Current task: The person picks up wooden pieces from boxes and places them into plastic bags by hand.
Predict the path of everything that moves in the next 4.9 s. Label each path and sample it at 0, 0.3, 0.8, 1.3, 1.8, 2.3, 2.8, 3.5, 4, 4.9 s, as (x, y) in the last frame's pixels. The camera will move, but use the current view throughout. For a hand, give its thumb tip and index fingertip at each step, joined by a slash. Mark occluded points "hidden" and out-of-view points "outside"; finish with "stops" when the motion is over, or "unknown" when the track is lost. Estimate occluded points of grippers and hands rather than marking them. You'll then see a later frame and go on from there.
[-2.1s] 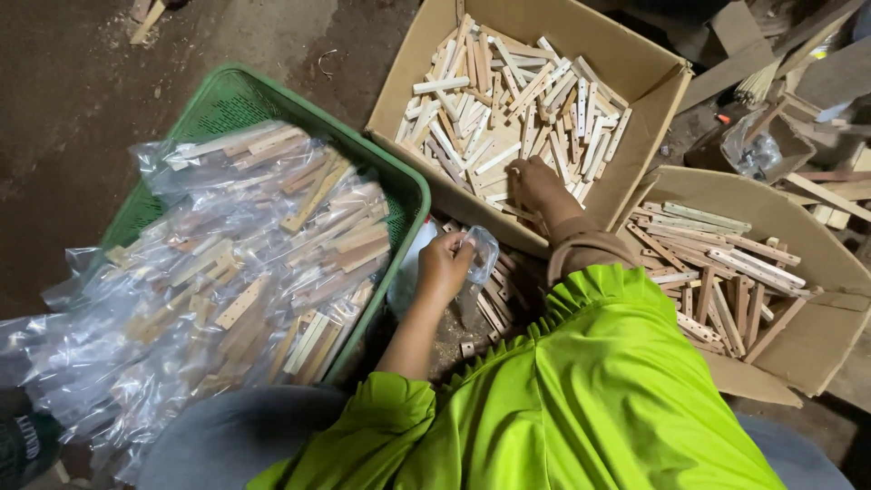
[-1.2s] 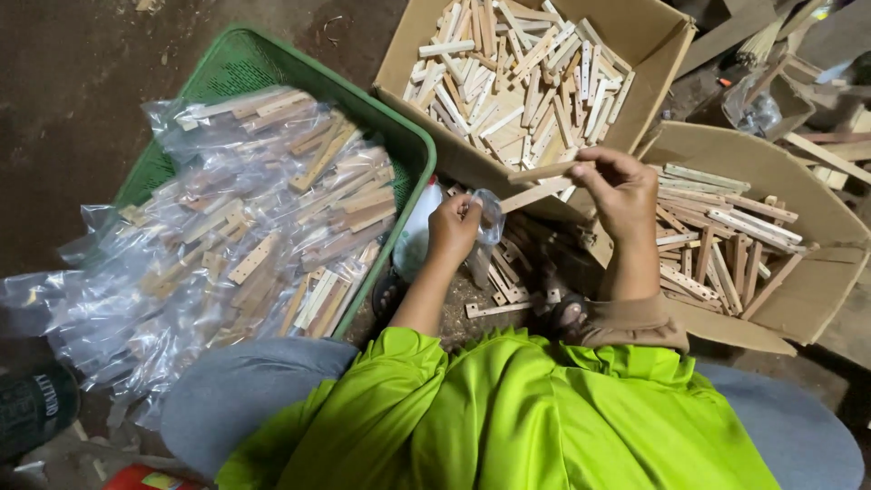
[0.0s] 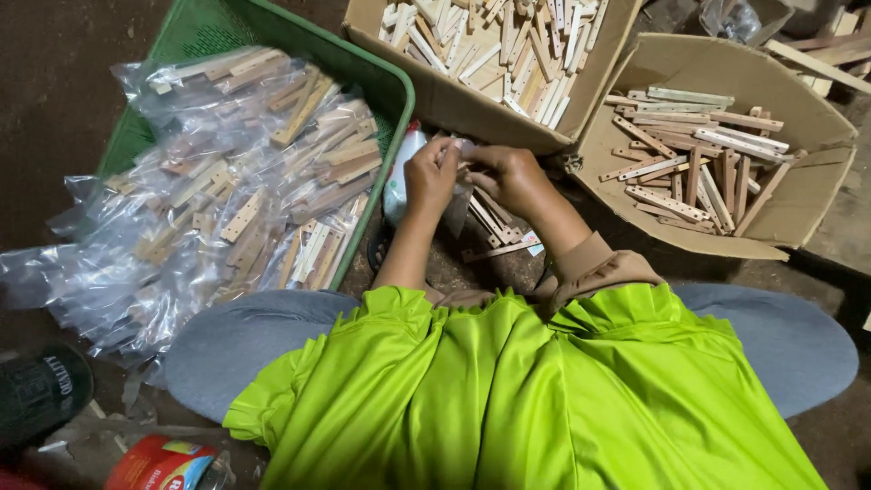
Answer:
clear plastic bag: (459, 184) (442, 166) (446, 171) (437, 166) (448, 162) (450, 163) (462, 167) (514, 208) (514, 193) (564, 212)
pair of long notched wooden sticks: hidden hidden hidden (504, 238) (538, 160) (531, 157) (520, 181) hidden hidden (568, 229)
left hand: (458, 145)/(458, 143) (426, 143)/(430, 138) (433, 153)/(431, 149) (430, 144)/(431, 141) (439, 141)/(442, 139) (434, 138)/(440, 135) (455, 144)/(458, 143) (515, 186)/(520, 183) (512, 178)/(520, 173) (557, 246)/(561, 223)
right hand: (460, 177)/(459, 156) (498, 219)/(503, 223) (562, 239)/(559, 224) (545, 241)/(539, 220) (579, 170)/(583, 153) (585, 170)/(590, 146) (564, 191)/(564, 172) (500, 215)/(501, 207) (501, 202)/(504, 202) (586, 123)/(597, 123)

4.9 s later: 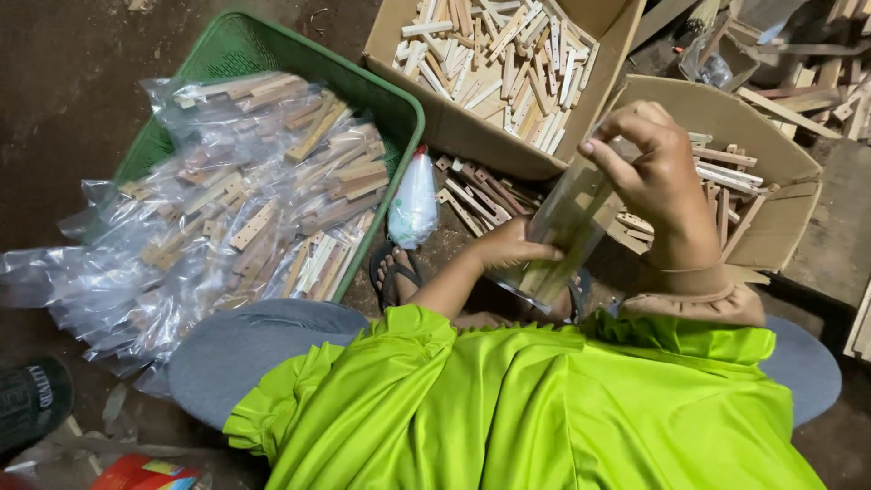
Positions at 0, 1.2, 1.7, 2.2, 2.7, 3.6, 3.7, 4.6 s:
clear plastic bag: (565, 229) (593, 219) (580, 216) (610, 193) (567, 191) (570, 226) (544, 197) (310, 138)
pair of long notched wooden sticks: (569, 245) (584, 241) (571, 237) (598, 213) (551, 199) (556, 236) (544, 223) (336, 139)
left hand: (557, 262)/(560, 243) (546, 258)/(569, 233) (537, 236)/(558, 227) (550, 226)/(561, 213) (473, 166)/(550, 178) (558, 246)/(554, 240) (549, 222)/(550, 218) (223, 130)/(236, 122)
right hand: (586, 147)/(596, 146) (660, 169)/(648, 154) (651, 165)/(632, 161) (688, 136)/(679, 135) (653, 162)/(643, 139) (689, 156)/(711, 131) (614, 177)/(663, 85) (515, 231)/(516, 208)

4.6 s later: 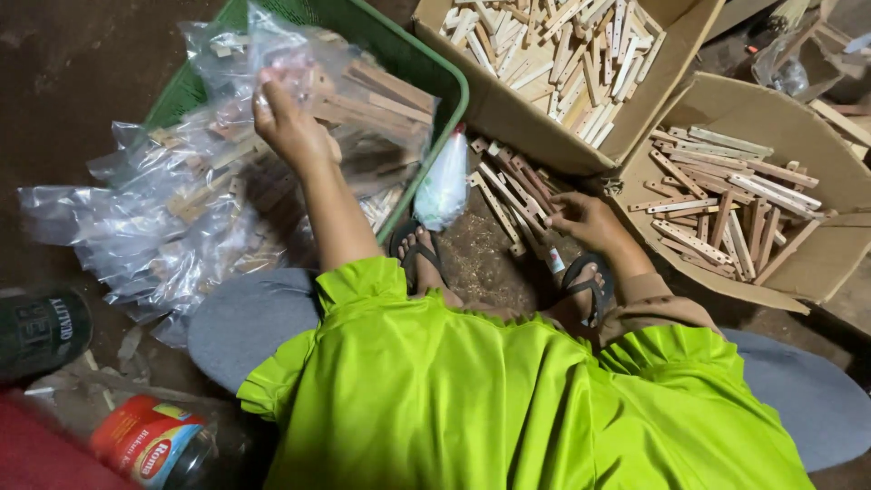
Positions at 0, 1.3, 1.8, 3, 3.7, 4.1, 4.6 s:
clear plastic bag: (347, 98) (345, 124) stops
white packet of bags with red label: (442, 182) (520, 201) (514, 218) (460, 190) (446, 197) (431, 193) (431, 193)
clear plastic bag: hidden hidden hidden hidden hidden (501, 217) (565, 183)
left hand: (260, 78)/(273, 72) (518, 197)/(514, 206) (509, 220)/(503, 218) (430, 189)/(428, 185) (471, 225)/(467, 209) (488, 198)/(488, 194) (509, 156)/(473, 144)
right hand: (544, 222)/(548, 198) (503, 212)/(519, 187) (519, 201)/(518, 203) (500, 268)/(514, 270) (515, 248)/(521, 236) (517, 213)/(516, 209) (609, 169)/(601, 161)

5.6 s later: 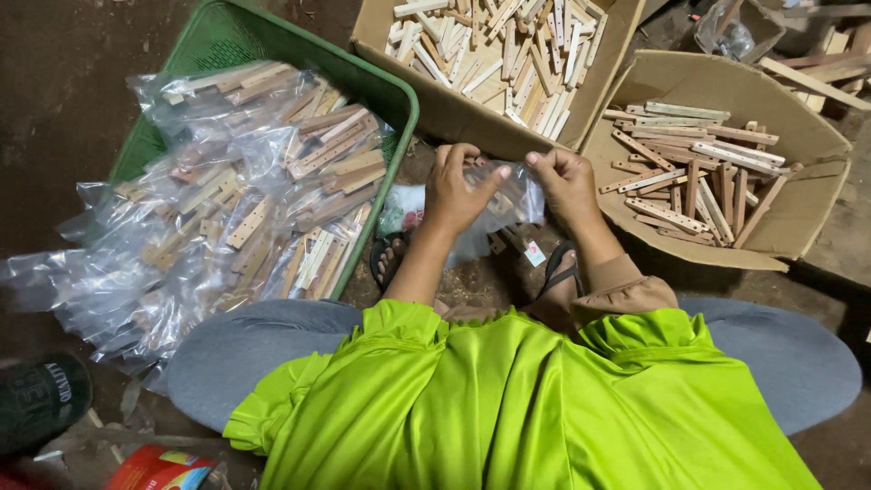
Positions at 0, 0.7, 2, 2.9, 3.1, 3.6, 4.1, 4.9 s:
clear plastic bag: (504, 193) (520, 185) (482, 156) (479, 168) (479, 171) (464, 178) (460, 168) (445, 189)
pair of medium wooden sticks: hidden hidden hidden hidden (598, 176) (607, 157) (494, 123) (477, 183)
left hand: (503, 176)/(475, 155) (519, 213)/(512, 192) (478, 166)/(474, 164) (473, 168)/(470, 154) (467, 166)/(467, 156) (464, 182)/(443, 164) (439, 160)/(436, 155) (450, 166)/(449, 160)
right hand: (527, 155)/(536, 176) (544, 177)/(534, 168) (693, 125)/(709, 114) (624, 181)/(626, 187) (619, 186)/(618, 192) (632, 178)/(633, 184) (528, 159)/(533, 168) (512, 203)/(507, 193)

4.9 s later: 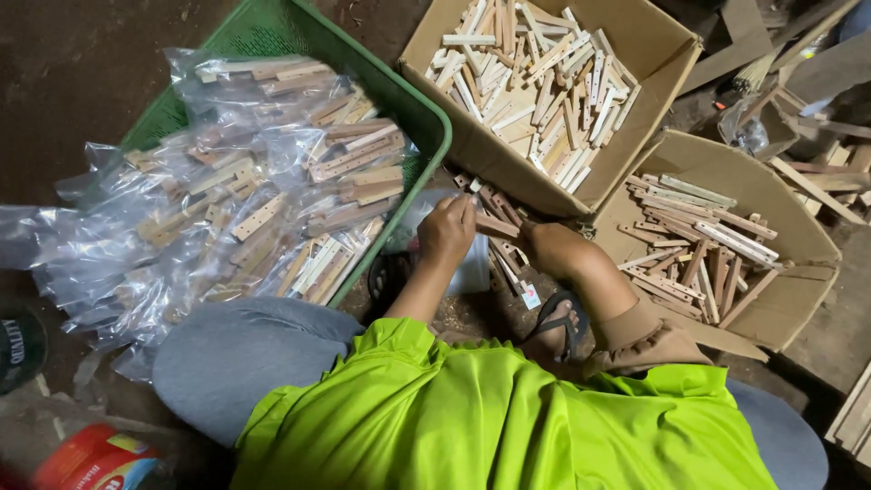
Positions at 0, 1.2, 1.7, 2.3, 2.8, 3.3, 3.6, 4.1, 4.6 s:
clear plastic bag: (463, 225) (468, 185) (467, 190) (458, 188) (461, 199) (474, 211) (466, 204) (431, 210) (439, 212)
pair of short wooden sticks: hidden hidden hidden (538, 154) (487, 195) (480, 206) hidden hidden hidden
left hand: (473, 203)/(472, 197) (463, 194)/(459, 161) (454, 190)/(455, 170) (449, 181)/(444, 168) (451, 181)/(452, 174) (465, 196)/(468, 187) (462, 197)/(458, 177) (414, 189)/(413, 183) (431, 183)/(431, 180)
right hand: (528, 254)/(523, 241) (542, 134)/(546, 133) (527, 137)/(516, 134) (542, 147)/(544, 144) (508, 213)/(501, 211) (472, 225)/(475, 194) (500, 274)/(507, 258) (508, 274)/(519, 280) (530, 255)/(537, 248)

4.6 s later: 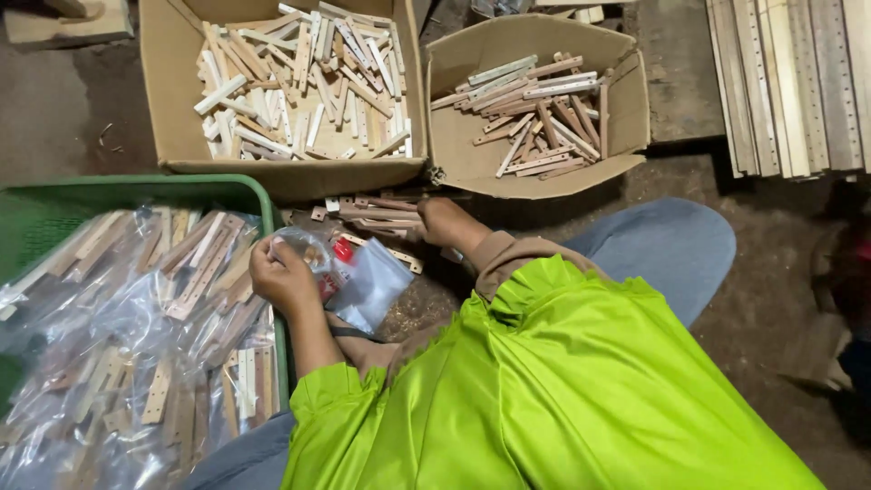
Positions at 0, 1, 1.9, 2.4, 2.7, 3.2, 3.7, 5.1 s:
clear plastic bag: (305, 259) (324, 246) (338, 256) (336, 256) (303, 265) (371, 259) (380, 268) (93, 288)
pair of long notched wooden sticks: (385, 215) (371, 209) (348, 250) (345, 246) (315, 262) (390, 279) (392, 265) (116, 263)
left hand: (276, 243)/(274, 240) (301, 231)/(302, 224) (334, 228)/(340, 220) (321, 241)/(328, 233) (297, 263)/(271, 206) (410, 272)/(404, 252) (418, 267)/(407, 247) (43, 379)/(40, 403)
right hand: (416, 226)/(419, 216) (426, 189)/(421, 183) (353, 260)/(328, 232) (362, 264)/(358, 248) (340, 264)/(336, 258) (365, 182)/(368, 179) (360, 250)/(357, 243) (403, 271)/(405, 238)

